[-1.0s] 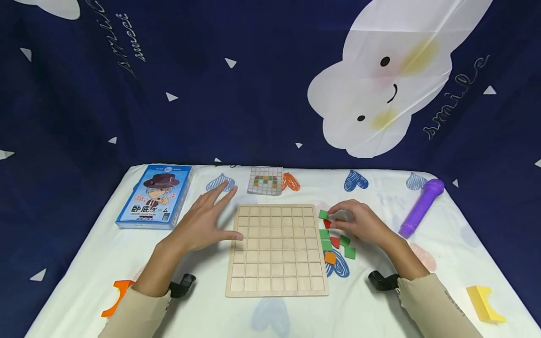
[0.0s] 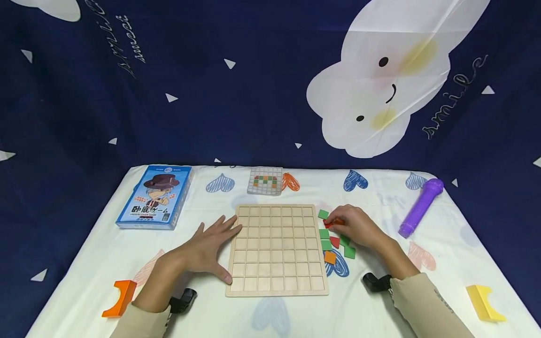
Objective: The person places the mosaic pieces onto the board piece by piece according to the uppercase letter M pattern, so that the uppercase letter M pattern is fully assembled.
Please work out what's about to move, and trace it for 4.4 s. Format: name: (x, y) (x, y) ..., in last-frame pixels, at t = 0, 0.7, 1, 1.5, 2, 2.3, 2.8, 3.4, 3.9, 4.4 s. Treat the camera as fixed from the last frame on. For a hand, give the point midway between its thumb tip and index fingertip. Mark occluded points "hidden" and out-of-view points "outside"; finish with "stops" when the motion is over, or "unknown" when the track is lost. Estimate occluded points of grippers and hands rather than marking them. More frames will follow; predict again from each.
red quarter-circle mosaic piece: (328, 224) (326, 219) (319, 218) (295, 212) (280, 217) (269, 223) (258, 230) (255, 233) stops
right hand: (323, 227) (320, 221) (313, 219) (290, 221) (276, 225) (265, 226) (251, 233) (248, 237) stops

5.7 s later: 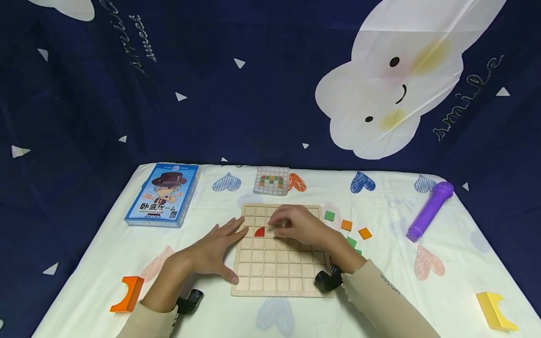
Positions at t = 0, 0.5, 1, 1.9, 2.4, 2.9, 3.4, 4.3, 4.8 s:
green square mosaic piece: (330, 216) (330, 216) (330, 216) (330, 218) (330, 218) (330, 213) (314, 217) (284, 223) (275, 231)
right hand: (265, 231) (309, 219) (325, 218) (324, 220) (324, 220) (324, 214) (308, 217) (279, 225) (269, 233)

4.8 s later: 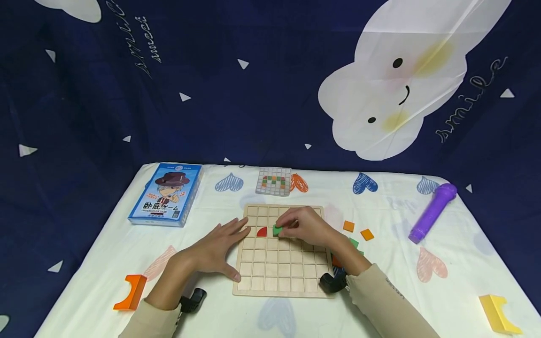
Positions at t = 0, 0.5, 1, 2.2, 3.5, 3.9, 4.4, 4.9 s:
right hand: (271, 233) (268, 237) (266, 237) (266, 236) (335, 215) (346, 213) (344, 225) (341, 228)

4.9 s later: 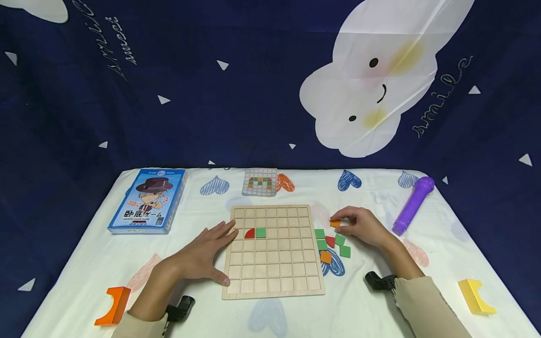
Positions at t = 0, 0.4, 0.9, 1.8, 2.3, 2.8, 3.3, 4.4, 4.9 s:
orange square mosaic piece: (335, 223) (335, 224) (336, 216) (301, 221) (280, 227) (274, 232) stops
right hand: (328, 226) (328, 226) (329, 218) (296, 223) (274, 230) (267, 236) stops

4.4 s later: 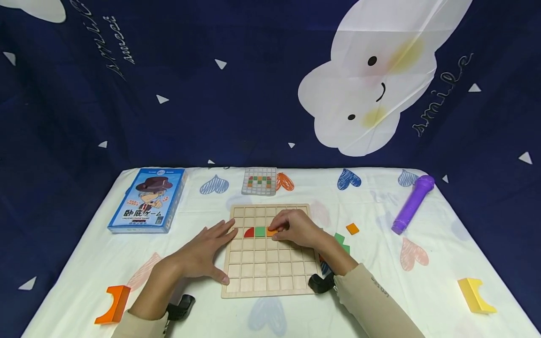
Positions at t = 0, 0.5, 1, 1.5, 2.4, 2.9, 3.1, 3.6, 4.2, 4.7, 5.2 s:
green square mosaic piece: (339, 238) (339, 238) (339, 238) (339, 238) (339, 238) (339, 240) (340, 240) (340, 241) (340, 237) (327, 232) (304, 232)
right hand: (264, 236) (264, 236) (277, 229) (303, 226) (331, 236) (332, 241) (332, 242) (331, 243) (331, 240) (320, 236) (297, 233)

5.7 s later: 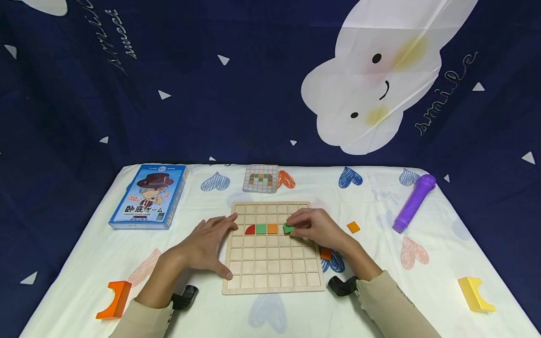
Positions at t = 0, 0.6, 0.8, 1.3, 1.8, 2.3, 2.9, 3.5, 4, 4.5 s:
right hand: (282, 231) (278, 234) (278, 233) (277, 233) (277, 233) (280, 229) (314, 221) (327, 238) stops

